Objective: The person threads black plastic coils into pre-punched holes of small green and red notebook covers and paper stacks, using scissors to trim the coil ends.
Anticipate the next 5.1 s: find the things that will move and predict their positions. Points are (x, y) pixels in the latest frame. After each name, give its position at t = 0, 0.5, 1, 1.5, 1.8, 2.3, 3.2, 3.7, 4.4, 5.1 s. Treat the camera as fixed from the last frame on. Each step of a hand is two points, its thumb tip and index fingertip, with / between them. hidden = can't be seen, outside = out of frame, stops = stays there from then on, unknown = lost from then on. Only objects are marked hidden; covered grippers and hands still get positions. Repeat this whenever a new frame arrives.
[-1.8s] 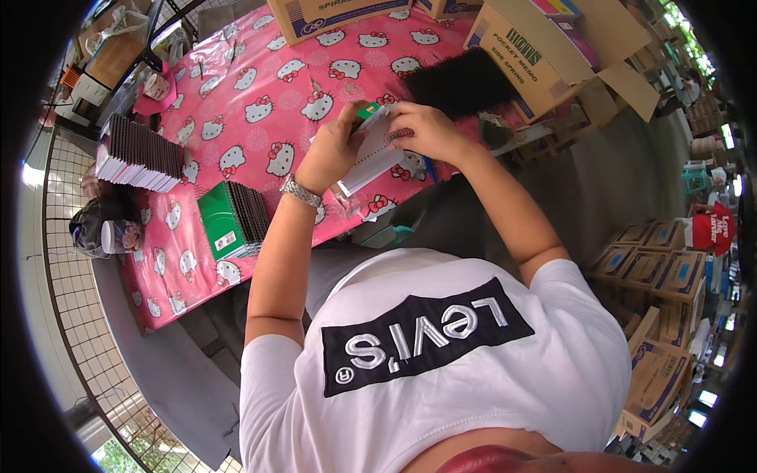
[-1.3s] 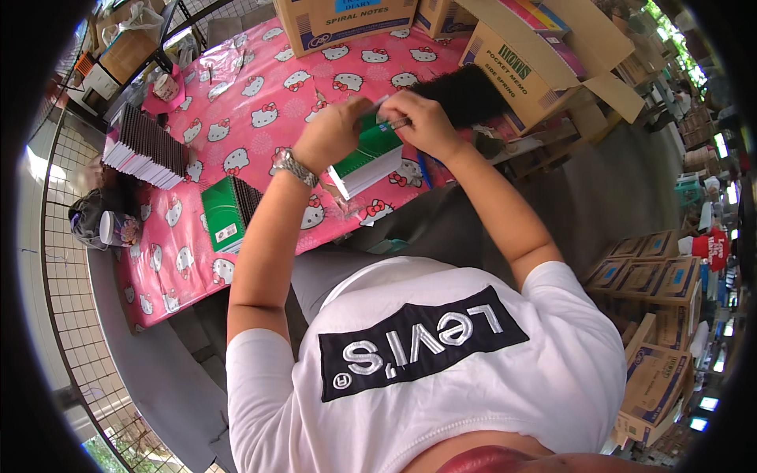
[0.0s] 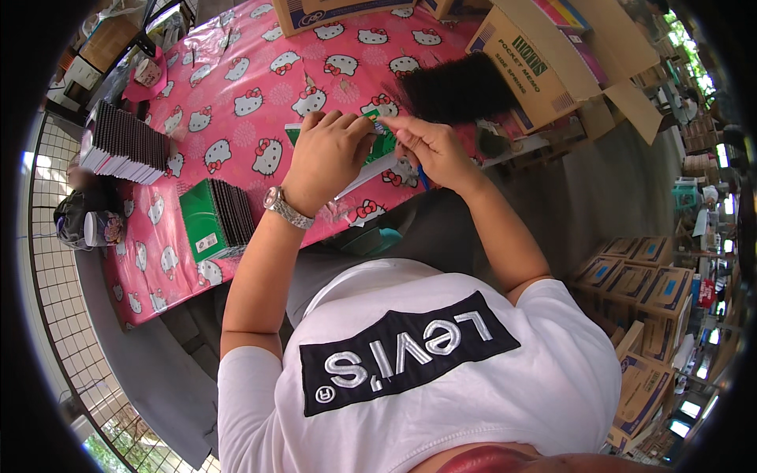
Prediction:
green notebook: (337, 131) (339, 133) (341, 138) (349, 147) (344, 143) (353, 148) (349, 135) (346, 129) (351, 122) (196, 213)
black spiral coil: (388, 130) (381, 135) (390, 148) (386, 157) (373, 146) (359, 133) (348, 107) (341, 102) (347, 104) (218, 210)
blue-handled cutters: (423, 176) (423, 176) (423, 176) (423, 176) (423, 176) (423, 176) (423, 176) (429, 149) (327, 152) (409, 157)
dark green rubber pad: (493, 143) (493, 143) (487, 137) (394, 126) (382, 126) (373, 109) (484, 138) stops
left hand: (365, 139)/(366, 129) (370, 151)/(374, 131) (365, 147)/(367, 130) (361, 161)/(353, 136) (364, 157)/(351, 130) (337, 148)/(332, 120) (319, 132)/(313, 126) (319, 127)/(307, 116) (317, 137)/(315, 125) (180, 237)/(170, 227)
right hand: (396, 150)/(382, 127) (386, 148)/(383, 121) (475, 139)/(494, 138) (411, 145)/(380, 129) (390, 143)/(372, 125) (398, 126)/(363, 113) (433, 153)/(451, 132) (422, 165)/(432, 134) (351, 172)/(343, 134) (412, 158)/(415, 143)

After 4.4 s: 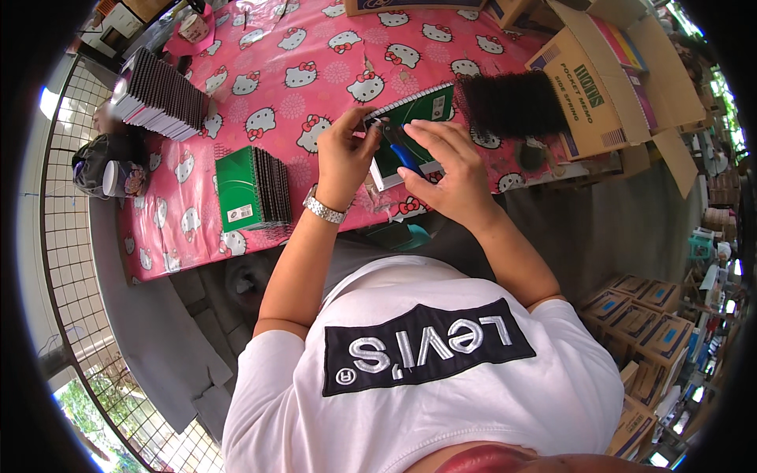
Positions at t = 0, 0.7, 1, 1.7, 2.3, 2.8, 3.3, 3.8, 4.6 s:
green notebook: (414, 117) (232, 180) (236, 189) stops
green notebook: (437, 131) (437, 131) (437, 131) (412, 135) (412, 132) (411, 130) (414, 121) (410, 128) (404, 130)
black spiral coil: (413, 98) (257, 181) stops
black spiral coil: hidden hidden hidden (481, 135) (459, 153) (452, 147) (449, 134) (480, 149) (452, 150)
blue-handled cutters: (400, 147) (463, 163) (464, 171) stops
left hand: (377, 125)/(376, 112) (211, 203)/(201, 191) (225, 217)/(215, 213) (428, 160)/(431, 146) (424, 148)/(430, 132) (426, 149)/(427, 135) (421, 142)/(424, 126) (413, 130)/(415, 115) (423, 136)/(429, 126)
right hand: (409, 169)/(411, 129) (460, 163)/(466, 148) (457, 104)/(463, 99) (487, 137)/(473, 124) (455, 165)/(453, 142) (454, 155)/(455, 143) (451, 140)/(450, 135) (496, 121)/(459, 125) (456, 150)/(442, 135)

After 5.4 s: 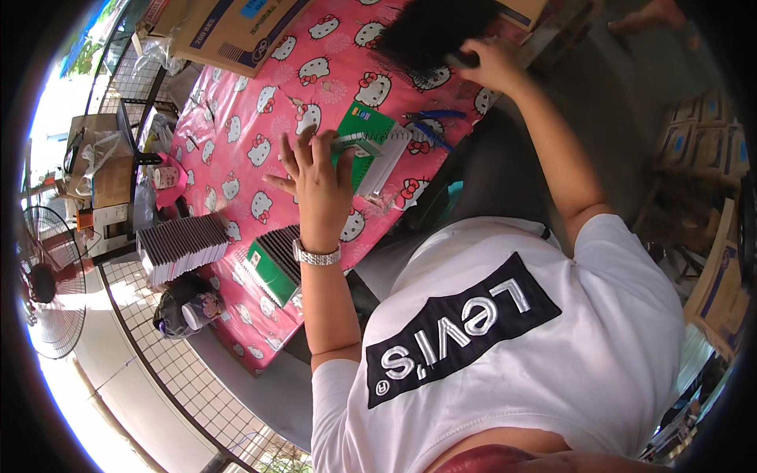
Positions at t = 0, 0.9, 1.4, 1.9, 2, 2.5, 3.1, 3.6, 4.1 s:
green notebook: (338, 154) (345, 155) (346, 143) (344, 129) (345, 126) (346, 131) (304, 153) (270, 269) (268, 271)
black spiral coil: (384, 137) (357, 139) (334, 139) (325, 117) (326, 116) (331, 121) (297, 145) (278, 259) (277, 261)
blue-handled cutters: (432, 123) (432, 123) (432, 123) (432, 123) (432, 123) (389, 157) (374, 167) (447, 112) (447, 112)
dark green rubber pad: (466, 59) (357, 113) (325, 125) (489, 62) (498, 59) stops
left hand: (349, 144)/(337, 133) (343, 154)/(328, 136) (314, 155)/(305, 145) (305, 156)/(307, 147) (306, 158)/(307, 149) (314, 159)/(309, 149) (281, 200)/(270, 185) (256, 253)/(241, 237) (258, 245)/(237, 238)
right hand: (468, 72)/(469, 48) (379, 127)/(353, 120) (340, 118)/(314, 121) (471, 83)/(480, 65) (445, 112)/(449, 88) (404, 166)/(392, 127) (380, 172)/(363, 140) (419, 70)/(413, 51) (422, 39)/(424, 38)

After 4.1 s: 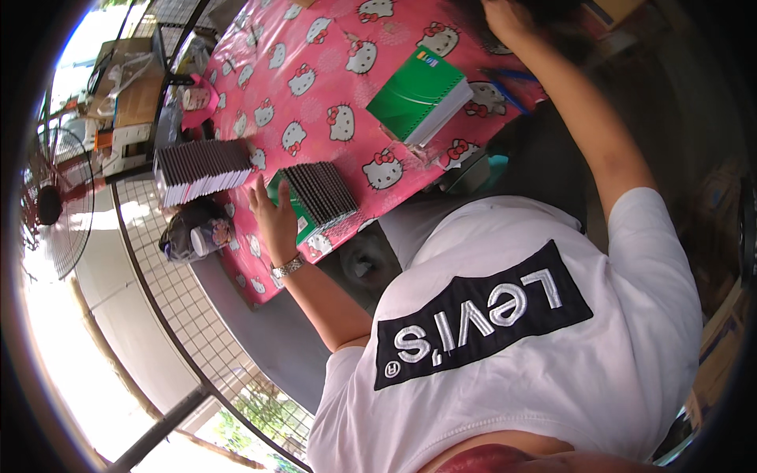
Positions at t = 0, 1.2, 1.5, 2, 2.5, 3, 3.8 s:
green notebook: (414, 95) (393, 83) (394, 80) (392, 80) (367, 91) (379, 90) (382, 105)
black spiral coil: hidden (445, 62) (435, 71) (492, 58) (443, 76) (457, 83) (459, 96)
dark green rubber pad: (571, 46) (571, 46) (571, 46) (571, 46) (571, 46) (571, 46) (486, 39)
left hand: (285, 180)/(263, 170) (395, 88)/(410, 63) (395, 90)/(408, 66) (412, 86)/(410, 59) (400, 87)/(398, 75) (421, 87)/(425, 64) (415, 103)/(405, 83)
right hand: (493, 6)/(495, 6) (460, 77)/(453, 64) (453, 85)/(451, 76) (471, 27)/(448, 37) (446, 69)/(422, 56) (461, 85)/(442, 58) (487, 43)/(452, 32)

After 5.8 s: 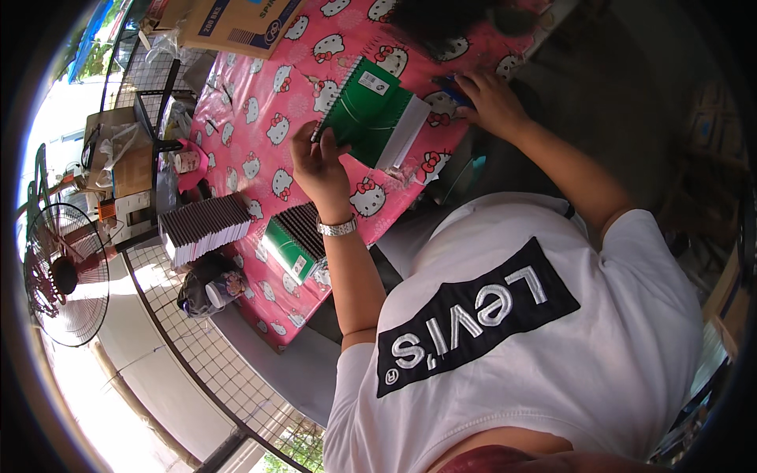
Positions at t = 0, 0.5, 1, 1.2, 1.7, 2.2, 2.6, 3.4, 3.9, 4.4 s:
green notebook: (358, 104) (363, 100) (305, 144) (274, 251) (285, 249) stops
green notebook: (361, 127) (361, 127) (361, 127) (361, 127) (361, 127) (373, 109) (371, 109) (351, 113) (366, 118) (376, 123)
black spiral coil: (339, 96) (342, 95) (283, 144) (292, 241) stops
black spiral coil: hidden hidden hidden hidden hidden hidden (422, 90) (398, 84) hidden hidden
blue-handled cutters: (453, 90) (361, 151) (400, 104) (453, 81) (466, 81) stops
left hand: (324, 128)/(316, 122) (330, 135)/(327, 127) (291, 195)/(281, 187) (272, 279)/(263, 276) (290, 274)/(283, 276) (395, 124)/(388, 109) (390, 122)/(381, 110) (356, 115)/(356, 101) (355, 118)/(352, 111) (356, 114)/(352, 109)
right hand: (461, 104)/(460, 74) (386, 169)/(356, 129) (404, 124)/(385, 84) (453, 87)/(448, 63) (436, 18)/(438, 9) (438, 12)/(432, 2) (428, 98)/(409, 84) (395, 87)/(376, 81) (390, 105)/(373, 102) (390, 108)/(370, 99)

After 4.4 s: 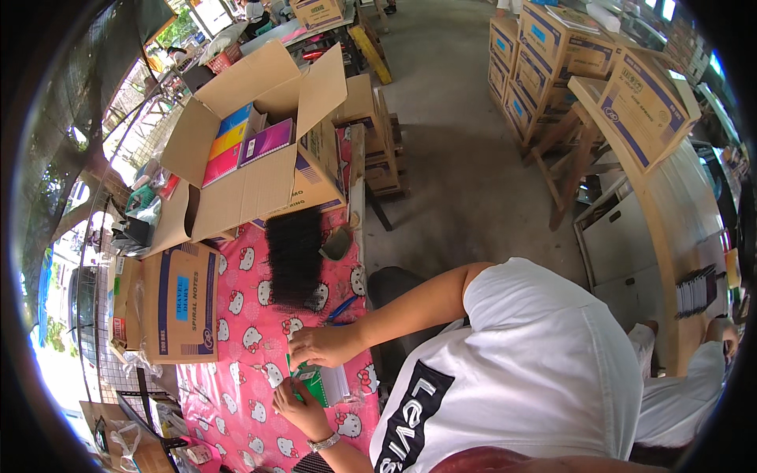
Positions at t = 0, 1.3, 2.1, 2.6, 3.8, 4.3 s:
green notebook: (302, 384) (301, 387) (299, 391) (304, 390) hidden (288, 407)
black spiral coil: hidden (321, 373) (312, 352) (314, 350) hidden hidden
dark green rubber pad: (337, 242) (334, 239) hidden hidden (324, 254) hidden
red notebook cover: hidden hidden (155, 200) (171, 178) (278, 357) (343, 182)
white punched cover sheet: hidden hidden hidden hidden (271, 370) (290, 375)
left hand: (294, 380)/(291, 378) (306, 375)/(302, 371) (298, 368)/(294, 366) (301, 369)/(297, 367) (280, 394)/(274, 383) (298, 395)/(291, 386)
right hand: (309, 366)/(294, 369) (332, 254)/(339, 238) (188, 266)/(195, 259) (180, 199)/(180, 190) (322, 371)/(315, 370) (372, 180)/(364, 176)

